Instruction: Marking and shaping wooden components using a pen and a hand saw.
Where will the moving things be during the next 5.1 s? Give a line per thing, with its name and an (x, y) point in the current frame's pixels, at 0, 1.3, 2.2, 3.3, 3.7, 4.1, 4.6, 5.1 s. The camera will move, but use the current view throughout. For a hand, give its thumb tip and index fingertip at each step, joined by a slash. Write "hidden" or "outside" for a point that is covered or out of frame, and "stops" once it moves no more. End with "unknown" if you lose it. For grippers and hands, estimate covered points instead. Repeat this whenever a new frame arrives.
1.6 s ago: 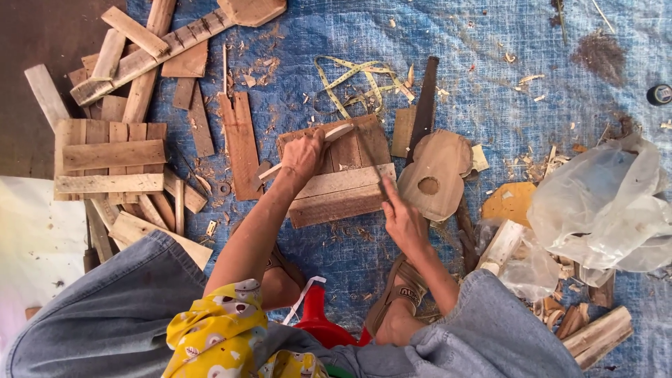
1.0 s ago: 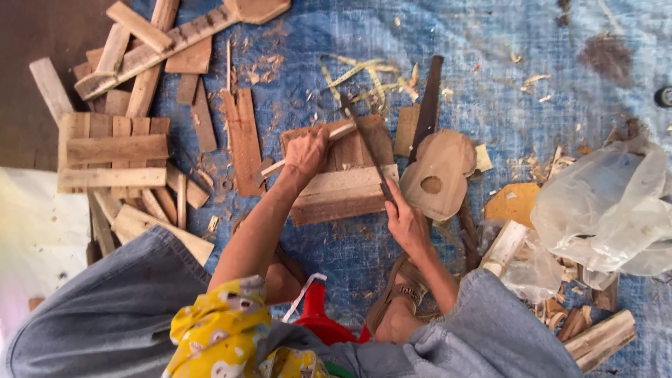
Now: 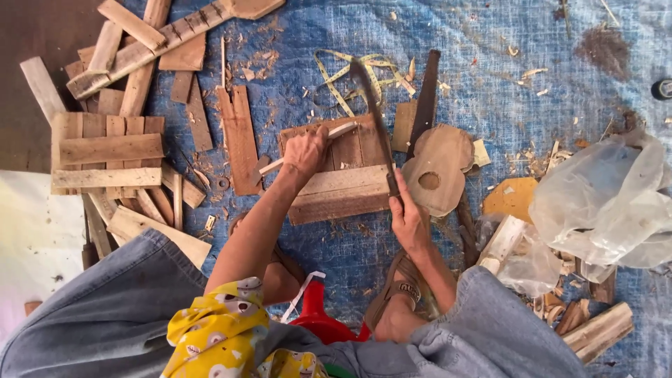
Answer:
pale wooden slat with a curved end: (310, 146) (312, 145) (308, 146) (310, 159) (310, 159) (319, 162) (375, 216) (355, 128)
dark hooked billhook knife: (379, 126) (384, 128) (381, 129) (372, 157) (434, 173) (481, 204) (446, 315) (446, 315)
left hand: (323, 147)/(319, 144) (323, 147)/(319, 145) (320, 148)/(318, 144) (335, 162)/(333, 134) (335, 162)/(330, 133) (340, 176)/(338, 149) (399, 238)/(406, 211) (343, 230)/(312, 130)
right hand: (393, 198)/(396, 172) (394, 202)/(397, 175) (390, 201)/(393, 174) (389, 206)/(389, 181) (424, 209)/(437, 193) (470, 248)/(487, 241) (509, 266)/(490, 202) (427, 225)/(412, 221)

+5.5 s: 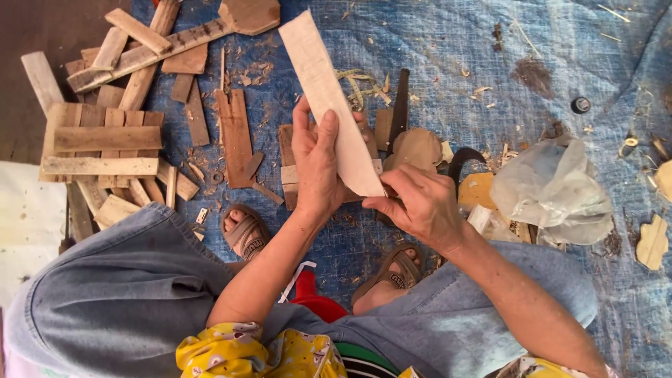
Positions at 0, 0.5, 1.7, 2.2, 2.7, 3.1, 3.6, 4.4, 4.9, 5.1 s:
pale wooden slat with a curved end: (332, 107) (344, 119) (289, 99) (260, 97) (306, 139) (312, 146) (320, 146) stops
guitar-shaped wooden body with a round hole: (415, 158) (415, 158) (415, 158) (411, 164) (410, 127) (355, 148) (358, 150) (354, 153) stops
left hand: (333, 111)/(322, 89) (339, 118)/(333, 96) (284, 101)/(281, 81) (262, 104)/(247, 83) (308, 150)/(298, 129) (309, 153)/(301, 133) (316, 154)/(313, 144) (318, 166)/(318, 156) (318, 179)/(317, 169) (314, 178)/(312, 176)
right hand: (362, 197)/(382, 185) (376, 212)/(379, 209) (448, 165)/(458, 168) (423, 185)/(428, 189) (433, 157)/(434, 158) (385, 163)/(385, 162) (381, 174)/(389, 162) (378, 174)/(387, 161) stops

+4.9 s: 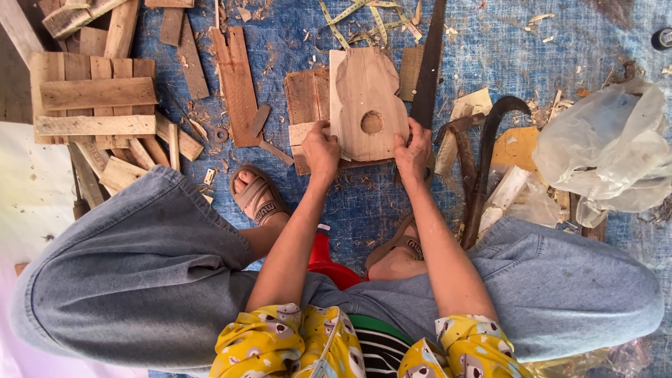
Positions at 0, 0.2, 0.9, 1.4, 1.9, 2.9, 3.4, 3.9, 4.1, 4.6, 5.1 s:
left hand: (332, 137)/(330, 126) (327, 136)/(326, 134) (333, 138)/(330, 135) (325, 142)/(321, 141) (334, 137)/(331, 136) (350, 138)/(334, 116) (349, 136)/(333, 114) (348, 136)/(333, 114) (350, 137)/(335, 114) stops

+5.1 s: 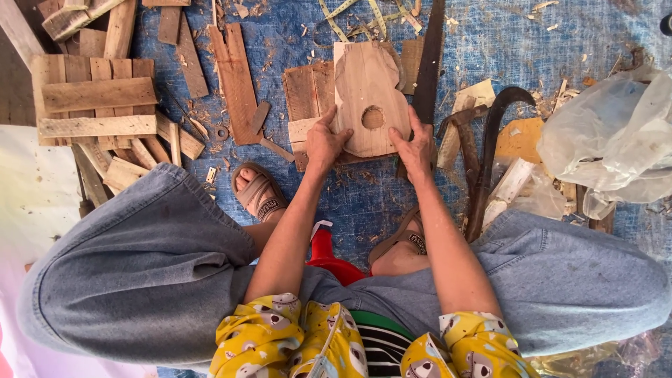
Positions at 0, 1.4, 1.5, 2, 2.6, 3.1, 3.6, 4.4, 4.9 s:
left hand: (351, 132)/(337, 107) (344, 130)/(339, 106) (346, 128)/(341, 103) (346, 126)/(343, 99) (338, 106)/(335, 89) (342, 113)/(342, 91) (341, 109)/(341, 90) (243, 121)/(238, 111) (256, 114)/(252, 118)
right hand: (393, 130)/(411, 106) (398, 136)/(411, 118) (398, 136)/(412, 118) (398, 136)/(412, 120) (417, 101)/(420, 88) (399, 103)/(407, 81) (398, 102)/(414, 77) (411, 115)/(431, 94) (425, 120)/(431, 107)

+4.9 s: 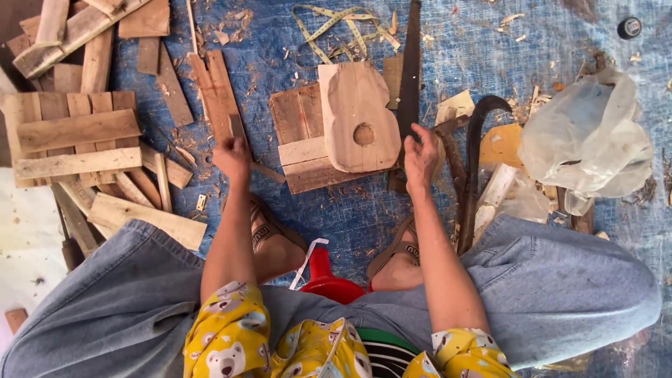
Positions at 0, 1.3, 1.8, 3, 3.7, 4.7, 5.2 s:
small dark flat wood offcut: (237, 129) (317, 138) (323, 144) hidden hidden hidden hidden
left hand: (241, 138)/(238, 141) (313, 150)/(312, 151) (322, 159)/(316, 145) (316, 102)/(313, 92) (315, 122)/(310, 90) (336, 150)/(323, 142) (336, 149)/(324, 142)
right hand: (410, 135)/(415, 122) (377, 142)/(396, 120) stops

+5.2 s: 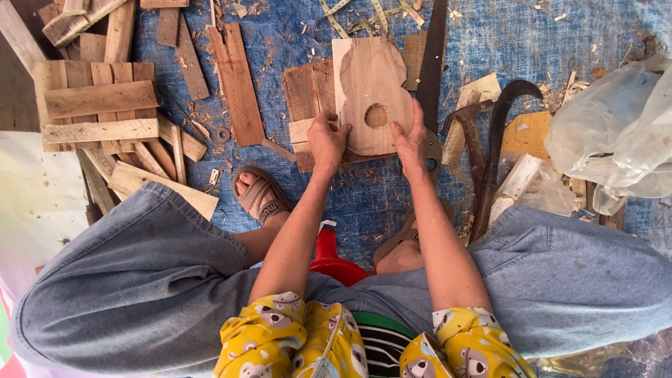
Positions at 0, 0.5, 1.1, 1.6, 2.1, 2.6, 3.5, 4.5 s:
left hand: (349, 127)/(337, 119) (348, 128)/(338, 120) (349, 126)/(340, 130) (348, 126)/(340, 130) (348, 126)/(340, 128) (348, 127)/(340, 115) (349, 127)/(335, 108) (326, 61)/(325, 32)
right hand: (393, 121)/(414, 97) (393, 120)/(415, 96) (394, 119)/(414, 95) (393, 118)/(414, 94) (393, 117)/(414, 94) (393, 118)/(414, 95) (393, 120)/(419, 90) (356, 153)/(364, 117)

